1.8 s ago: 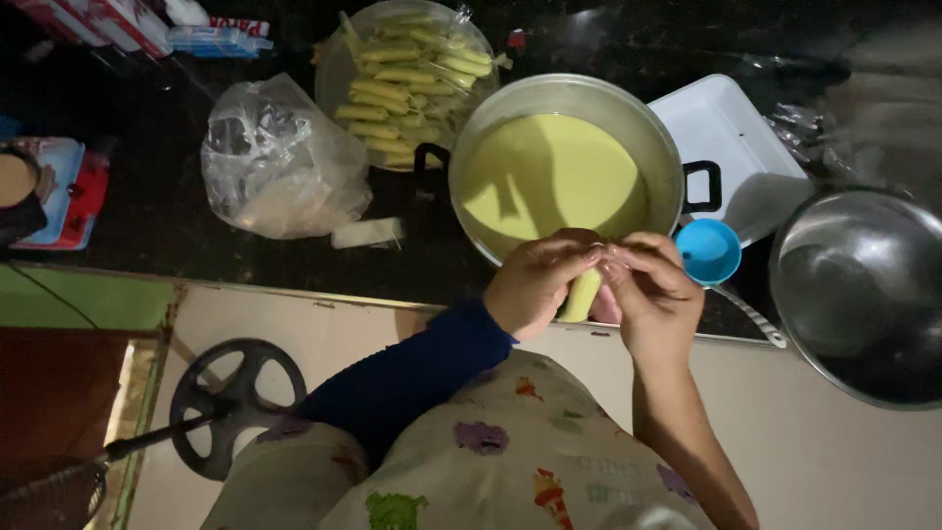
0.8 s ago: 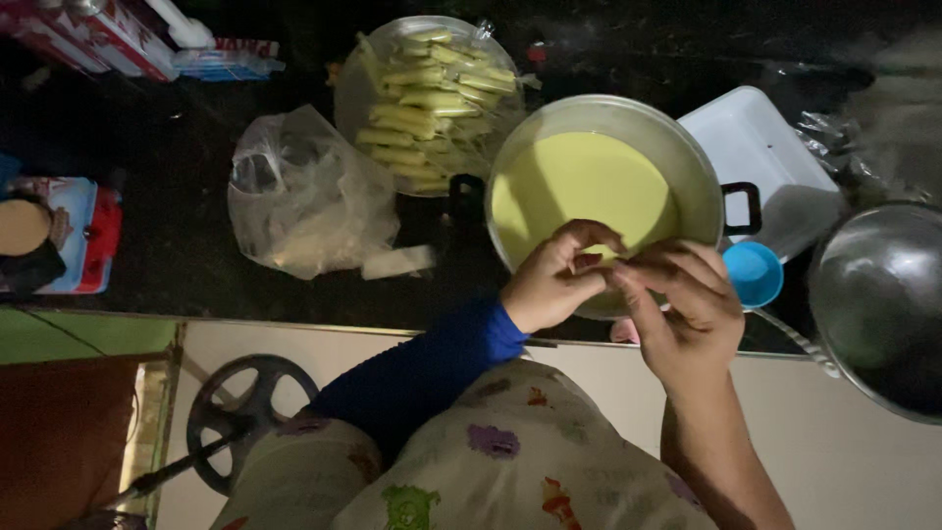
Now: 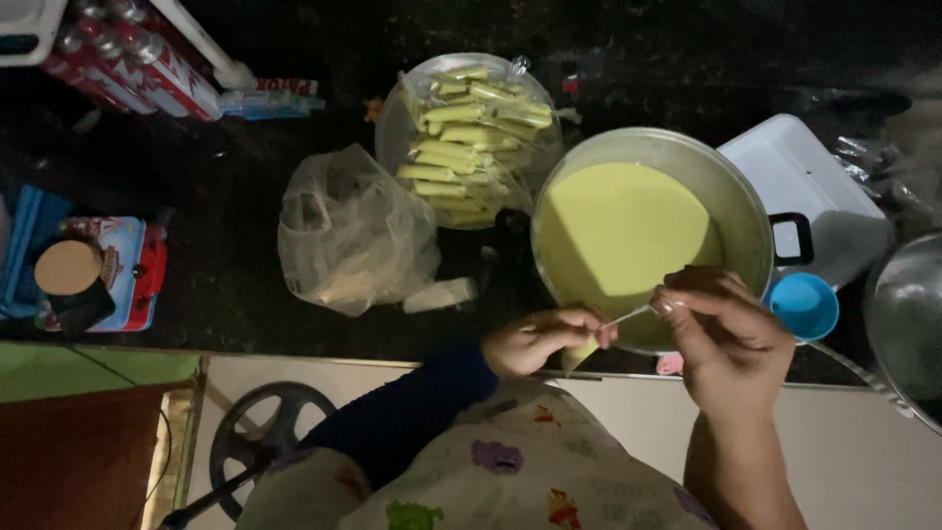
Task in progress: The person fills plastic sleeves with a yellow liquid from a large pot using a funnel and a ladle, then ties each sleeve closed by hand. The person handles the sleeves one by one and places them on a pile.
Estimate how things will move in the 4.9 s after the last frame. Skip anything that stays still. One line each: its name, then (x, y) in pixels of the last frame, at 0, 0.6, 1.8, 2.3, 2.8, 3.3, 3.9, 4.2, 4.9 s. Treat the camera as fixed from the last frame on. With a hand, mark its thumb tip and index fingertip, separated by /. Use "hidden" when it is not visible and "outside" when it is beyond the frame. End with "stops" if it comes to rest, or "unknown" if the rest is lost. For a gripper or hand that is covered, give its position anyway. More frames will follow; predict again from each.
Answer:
plastic sleeve for yellow liquid: (584, 347) (401, 107) (400, 153) stops
plastic sleeve for yellow liquid: hidden hidden (478, 275) (584, 323) (601, 342) (609, 359) (649, 334) (652, 308) (672, 294)
blue plastic funnel: (802, 306) (802, 306) (802, 306) (802, 306) (802, 306) (802, 306) (802, 306) (796, 293) (837, 303)
left hand: (580, 343)/(599, 343) (426, 123)/(401, 98) (489, 294)/(495, 286) (576, 343)/(584, 315) (600, 323)/(617, 320) (609, 335)/(621, 334) (637, 335)/(643, 332) (641, 311)/(650, 304) (654, 305)/(663, 291)
right hand: (665, 301)/(669, 292) (692, 335)/(710, 289) (569, 354)/(565, 322) (588, 358)/(580, 342) (597, 376)/(591, 361) (606, 387)/(600, 369) (752, 321)/(773, 311) (761, 310)/(772, 305) (737, 313)/(750, 310)

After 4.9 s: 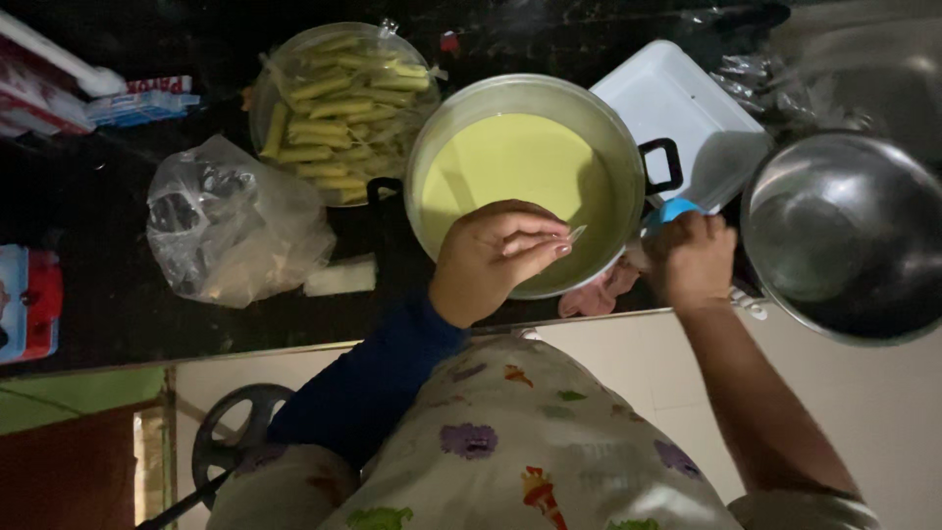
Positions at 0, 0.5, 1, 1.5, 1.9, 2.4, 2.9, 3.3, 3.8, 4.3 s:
plastic sleeve for yellow liquid: (571, 237) (584, 230) (570, 230) (557, 253) (530, 241) (490, 236) (482, 219) (474, 215) (481, 206) (489, 205)
blue plastic funnel: (676, 218) (737, 162) (599, 155) (590, 181) (557, 156) (510, 137) (478, 127) (467, 109) (483, 104) (488, 116)
white plastic ladle: (745, 300) (745, 300) (745, 300) (745, 300) (702, 272) (720, 229) (599, 180) (558, 201) (561, 194) (638, 120)
left hand: (556, 252)/(562, 236) (575, 241)/(577, 221) (565, 246)/(565, 221) (567, 236)/(574, 220) (521, 217)/(528, 178) (489, 206)/(491, 175) (479, 200)/(481, 167) (473, 194)/(468, 157) (477, 184)/(481, 158) (484, 177)/(492, 164)
right hand: (655, 244)/(666, 239) (803, 185)/(820, 169) (742, 181)/(757, 161) (639, 261)/(688, 206) (737, 286)/(740, 292) (791, 283)/(793, 278) (620, 198)/(616, 181) (611, 229)/(609, 223) (615, 223)/(616, 215) (771, 189)/(759, 169)

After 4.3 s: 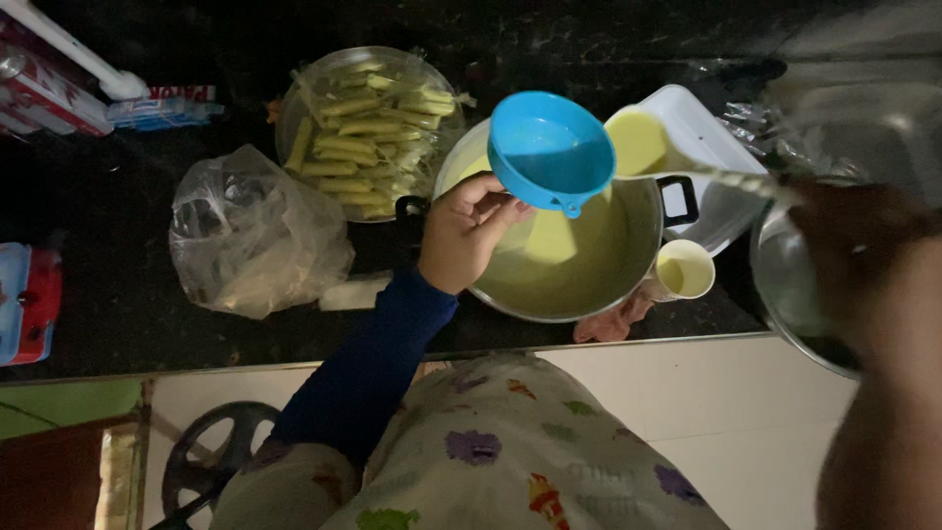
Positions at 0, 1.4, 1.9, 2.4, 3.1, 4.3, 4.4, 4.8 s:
plastic sleeve for yellow liquid: (518, 228) (547, 237) (546, 238) (535, 226) (547, 234) (558, 261) (559, 267) (564, 256)
blue plastic funnel: (551, 150) (574, 172) (575, 168) (574, 156) (595, 166) (611, 212) hidden (738, 235)
white plastic ladle: (670, 159) hidden hidden (621, 224) (711, 293) (710, 310) stops
left hand: (516, 201)/(524, 189) (557, 208)/(560, 196) (555, 207)/(557, 193) (545, 205)/(551, 194) (552, 211)/(564, 201) (570, 263)/(587, 219) (571, 260)/(585, 213) (563, 253)/(588, 213)

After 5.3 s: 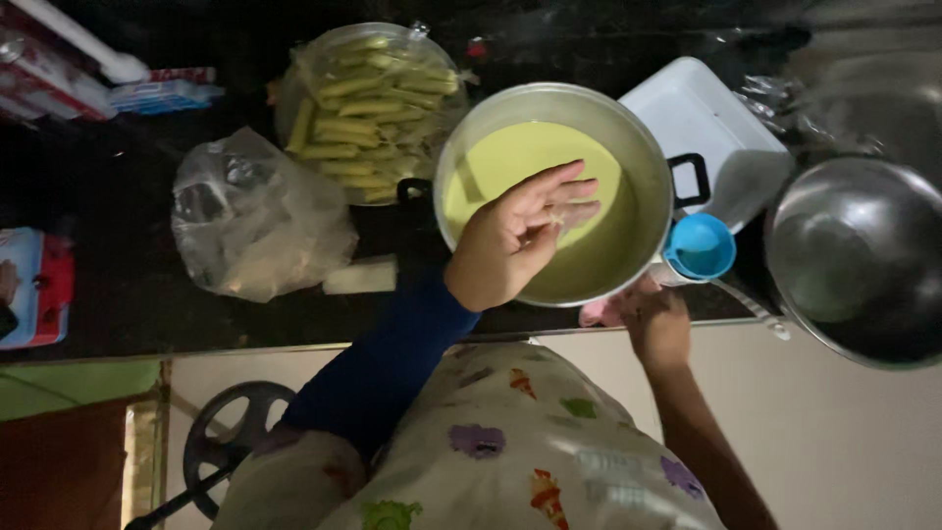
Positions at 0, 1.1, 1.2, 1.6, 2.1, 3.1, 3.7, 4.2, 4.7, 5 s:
plastic sleeve for yellow liquid: (558, 221) (578, 234) (576, 233) (568, 227) (598, 247) (607, 243) (595, 275) (597, 281) (582, 301) (590, 281)
pink cloth: (609, 309) (646, 319) stops
left hand: (554, 228)/(582, 167) (576, 243)/(547, 123) (569, 246)/(544, 131) (591, 239)/(611, 218) (594, 250)/(614, 246) (586, 265)/(604, 257) (599, 252)/(608, 274) (604, 253)/(611, 281) (606, 265)/(629, 280) (604, 254)/(635, 249)
right hand: (622, 298)/(632, 292) (581, 231)/(581, 201) (588, 221)/(585, 206) (581, 225)/(576, 211) (621, 219)/(624, 207) (644, 200)/(647, 187) (657, 187)/(656, 173) (745, 210)/(707, 130) (641, 263)/(619, 245) (620, 236)/(623, 239)

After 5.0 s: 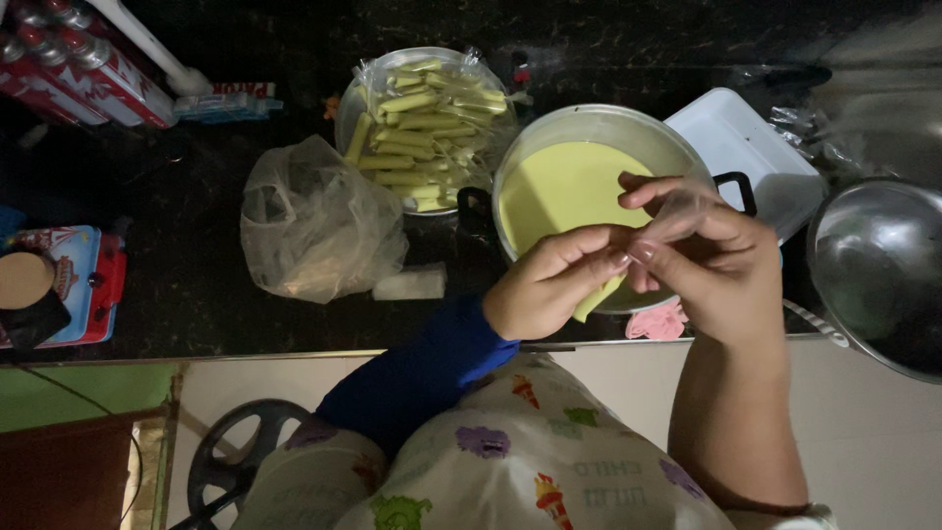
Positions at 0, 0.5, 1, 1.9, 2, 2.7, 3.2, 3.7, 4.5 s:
plastic sleeve for yellow liquid: (606, 287) (608, 291) (615, 291) (619, 326) (620, 314) (618, 311) (573, 257) (585, 264) (579, 279)
left hand: (621, 262)/(653, 258) (622, 255)/(645, 266) (628, 261)/(651, 278) (633, 300)/(661, 308) (633, 287)/(656, 281) (631, 288)/(651, 273) (559, 200)/(571, 208) (569, 209)/(588, 215) (554, 277)/(553, 278)
right hand: (639, 244)/(641, 248) (655, 230)/(662, 232) (695, 241)/(670, 203) (666, 275)/(658, 267) (664, 266)/(667, 258) (673, 263)/(683, 253) (622, 291)/(604, 251) (614, 285)/(598, 287) (627, 297)/(614, 293)

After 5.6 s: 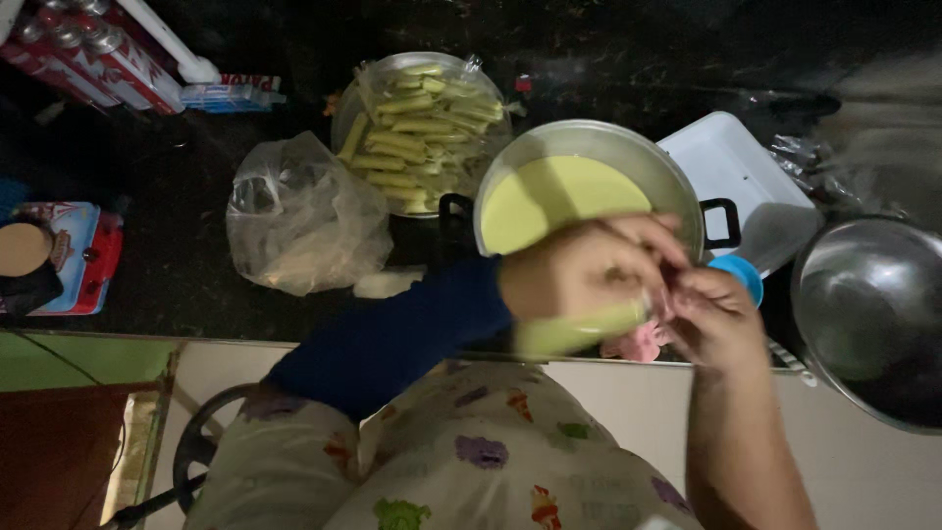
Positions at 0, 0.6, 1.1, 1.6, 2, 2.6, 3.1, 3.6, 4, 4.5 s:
plastic sleeve for yellow liquid: (586, 325) (606, 273) (625, 256) (613, 305) (615, 294) (613, 275) (608, 306) (575, 290) (408, 88) (412, 121)
left hand: (650, 309)/(655, 307) (604, 249)/(621, 244) (615, 241)/(628, 237) (619, 281)/(633, 273) (609, 257)/(619, 252) (620, 283)/(622, 261) (606, 300)/(606, 318) (576, 291)/(600, 266) (449, 85)/(436, 69) (443, 212)/(441, 211)
right hand: (678, 290)/(670, 289) (598, 261)/(646, 251) (612, 258)/(627, 251) (636, 277)/(638, 266) (645, 267)/(649, 256) (630, 282)/(634, 269) (652, 289)/(661, 284) (675, 278)/(681, 253) (656, 351)/(668, 309) (640, 354)/(657, 317)

